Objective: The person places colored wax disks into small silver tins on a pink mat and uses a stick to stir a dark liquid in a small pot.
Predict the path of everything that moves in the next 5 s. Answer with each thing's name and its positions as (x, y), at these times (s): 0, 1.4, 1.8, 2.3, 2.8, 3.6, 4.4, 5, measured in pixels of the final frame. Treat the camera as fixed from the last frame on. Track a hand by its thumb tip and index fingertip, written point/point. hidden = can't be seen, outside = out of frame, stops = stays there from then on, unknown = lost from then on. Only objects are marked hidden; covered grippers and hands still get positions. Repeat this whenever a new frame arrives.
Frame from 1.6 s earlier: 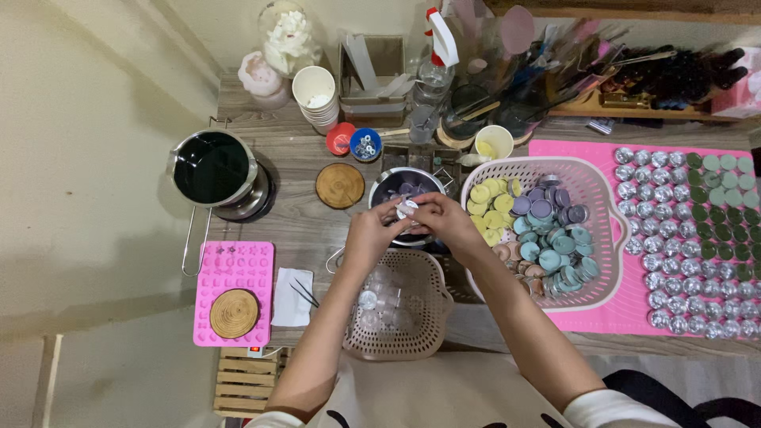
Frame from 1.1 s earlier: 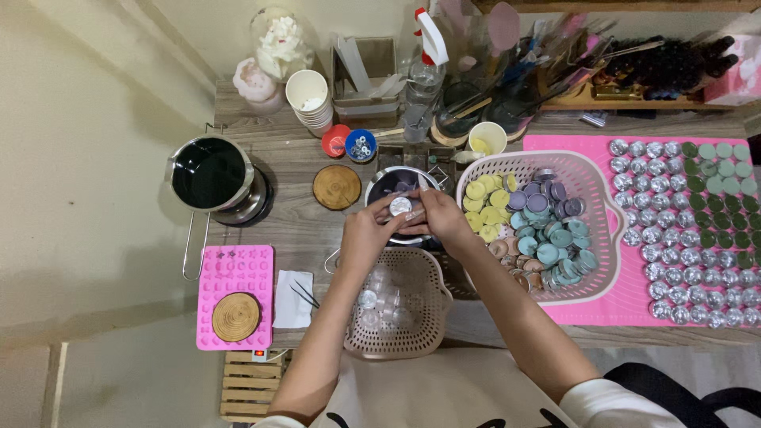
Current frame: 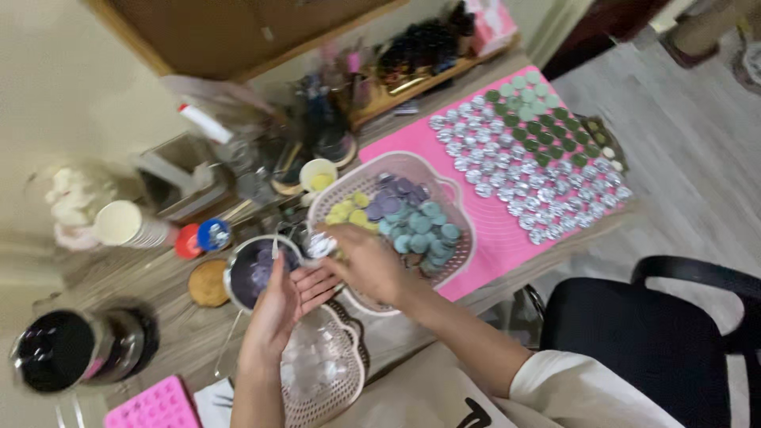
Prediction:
small silver tin: (321, 245) (495, 198) stops
left hand: (279, 255)/(326, 264) (373, 220)/(366, 219) (373, 224)/(366, 221) (352, 239)/(357, 242) (363, 247)/(366, 246) (364, 256)/(362, 251) (354, 259)/(356, 258) (313, 230)/(325, 213)
right hand: (326, 262)/(319, 227) (484, 224)/(496, 219) (486, 221)/(492, 216) (500, 208)/(506, 201) (417, 194)/(403, 182) (420, 188)/(419, 171) (411, 194)/(421, 186) (359, 254)/(353, 233)

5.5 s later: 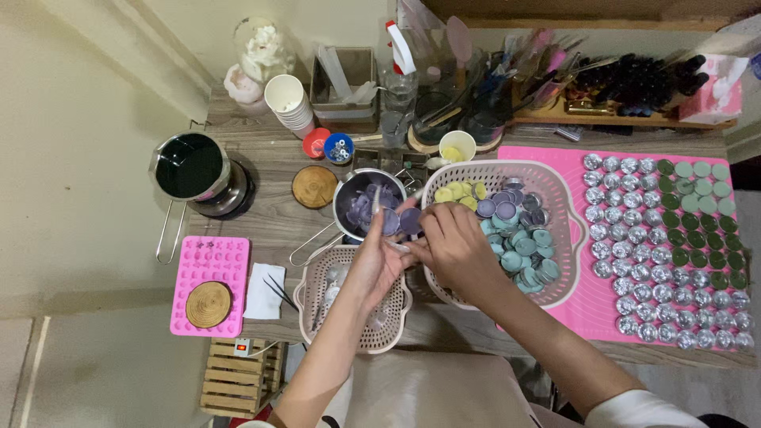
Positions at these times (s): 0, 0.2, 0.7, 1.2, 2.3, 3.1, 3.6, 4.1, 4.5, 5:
small silver tin: (410, 221) (394, 219) (368, 218) hidden (351, 196) (309, 221) (345, 210) (350, 220) (347, 217) (378, 229)
small silver tin: (388, 222) (369, 219) (344, 224) (345, 227) hidden (307, 193) (320, 228) (316, 218) (313, 214) (333, 209)
purple wax disk: (410, 220) (394, 218) (368, 217) hidden (351, 189) hidden hidden hidden hidden hidden
purple wax disk: (388, 221) (369, 218) (344, 222) (345, 226) hidden (307, 191) hidden hidden hidden hidden
left hand: (378, 207)/(417, 200) (340, 204)/(397, 194) (319, 205)/(374, 197) (327, 211)/(376, 211) (343, 210)/(364, 212) (284, 210)/(330, 224) (343, 241)/(314, 216) (334, 234)/(315, 203) (312, 209)/(324, 211) (345, 222)/(337, 192)
right hand: (411, 248)/(424, 220) (391, 246)/(406, 216) (355, 242)/(364, 223) (362, 247)/(361, 230) (360, 211)/(366, 220) (382, 182)/(389, 188) (349, 216)/(340, 184) (360, 243)/(343, 201) (359, 224)/(350, 201) (396, 203)/(375, 207)

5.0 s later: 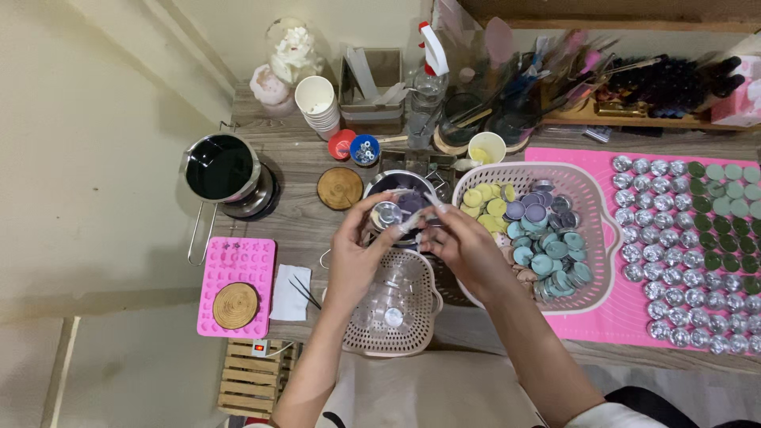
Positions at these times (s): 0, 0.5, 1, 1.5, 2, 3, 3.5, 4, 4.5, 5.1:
small silver tin: (428, 235) (423, 247) (415, 253) (421, 245) (431, 232) (432, 221) (428, 222) (429, 228) (415, 221) (411, 202)
small silver tin: (386, 215) (398, 216) (396, 219) (397, 218) (392, 212) (394, 216) (394, 215) (411, 203) (402, 203) hidden
left hand: (399, 229)/(390, 198) (415, 234)/(402, 196) (409, 236)/(402, 199) (411, 234)/(401, 197) (380, 209)/(394, 193) (376, 206)/(409, 199) (376, 208)/(405, 200) (411, 207)/(405, 189) (399, 201)/(399, 186) (387, 194)/(388, 189)
right hand: (447, 209)/(424, 213) (428, 217)/(413, 214) (419, 225)/(402, 224) (422, 222)/(404, 208) (411, 230)/(401, 214) (407, 218)/(425, 201) (411, 220)/(423, 203) (435, 202)/(424, 211) (423, 209)/(411, 213) (424, 203)/(418, 207)

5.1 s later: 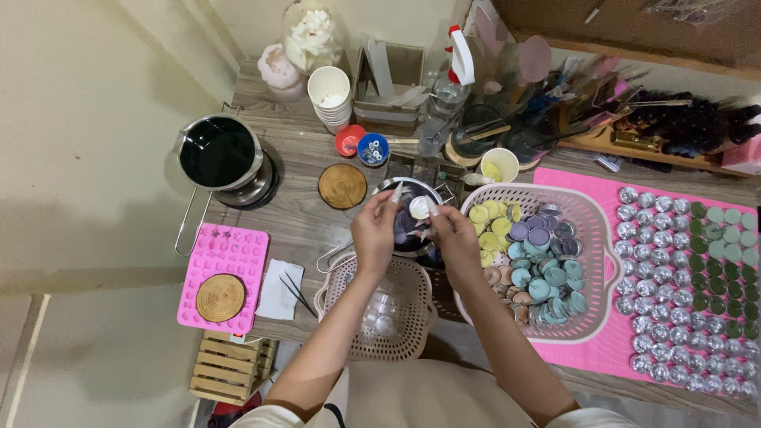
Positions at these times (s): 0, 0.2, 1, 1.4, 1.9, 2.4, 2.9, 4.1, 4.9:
small silver tin: (420, 208) (430, 202) (456, 228) (445, 230) (438, 230) (438, 230) (441, 227) hidden (437, 241)
small silver tin: hidden hidden (405, 194) (416, 203) (415, 202) (412, 205) (414, 206) (425, 210) (431, 213)
left hand: (397, 198)/(399, 192) (400, 201)/(400, 191) (388, 191)/(411, 183) (398, 197)/(420, 193) (397, 197)/(421, 198) (396, 199)/(419, 202) (398, 200)/(415, 202) (423, 225)/(423, 192) (403, 203)/(410, 201)
right hand: (433, 211)/(426, 214) (447, 209)/(435, 211) (436, 221)/(437, 219) (424, 219)/(428, 222) (420, 222)/(426, 222) (420, 226)/(424, 224) (422, 222)/(426, 222) (442, 202)/(425, 211) (446, 214)/(430, 224)

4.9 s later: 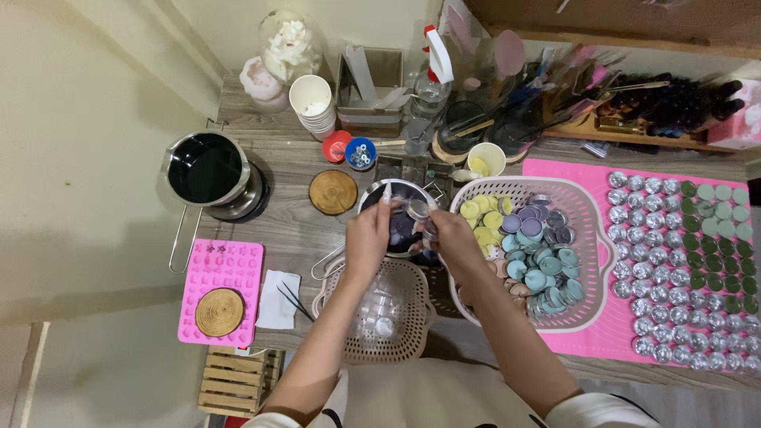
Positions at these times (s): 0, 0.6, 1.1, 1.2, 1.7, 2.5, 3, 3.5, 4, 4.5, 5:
small silver tin: (426, 237) (429, 235) (420, 236) (419, 235) (421, 234) hidden hidden hidden (439, 223) hidden hidden
small silver tin: (417, 209) (421, 206) (411, 208) (411, 207) (409, 200) (395, 212) (400, 209) (403, 208) (406, 199) (399, 206) (390, 212)
left hand: (388, 201)/(395, 199) (408, 210)/(407, 189) (396, 202)/(396, 191) (391, 202)/(389, 186) (400, 204)/(403, 188) (378, 198)/(398, 201) (384, 195)/(403, 203) (386, 196)/(406, 203) (401, 209)/(405, 182) (403, 222)/(395, 182) (405, 223)/(398, 195)
right hand: (433, 209)/(417, 220) (435, 206)/(421, 214) (424, 210)/(410, 218) (424, 212)/(410, 220) (427, 206)/(410, 218) (403, 223)/(403, 193) (411, 213)/(414, 195) (416, 212)/(418, 197) (420, 214)/(425, 182) (433, 212)/(424, 203) (428, 218)/(413, 208)

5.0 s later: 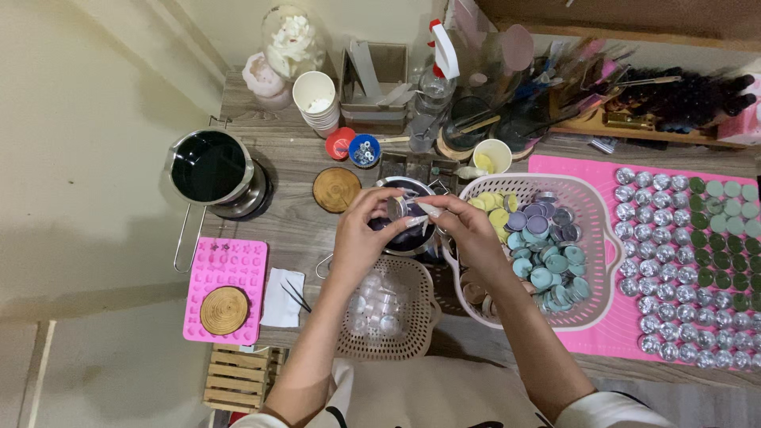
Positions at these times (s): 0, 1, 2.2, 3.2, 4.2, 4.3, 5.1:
small silver tin: hidden (434, 232) (439, 232) (635, 250) (620, 320) stops
small silver tin: (395, 208) (400, 209) (383, 205) (402, 199) (437, 188) (444, 189) (443, 193)
left hand: (410, 220)/(402, 192) (414, 220)/(406, 188) (384, 193)/(389, 207) (402, 205)/(394, 199) (441, 196)/(430, 183) (447, 198)/(437, 184) (453, 198)/(440, 193)
right hand: (433, 214)/(418, 205) (425, 208)/(414, 208) (424, 229)/(424, 206) (620, 264)/(635, 243) (608, 313)/(631, 329) (605, 310)/(629, 324) (613, 320)/(608, 341)

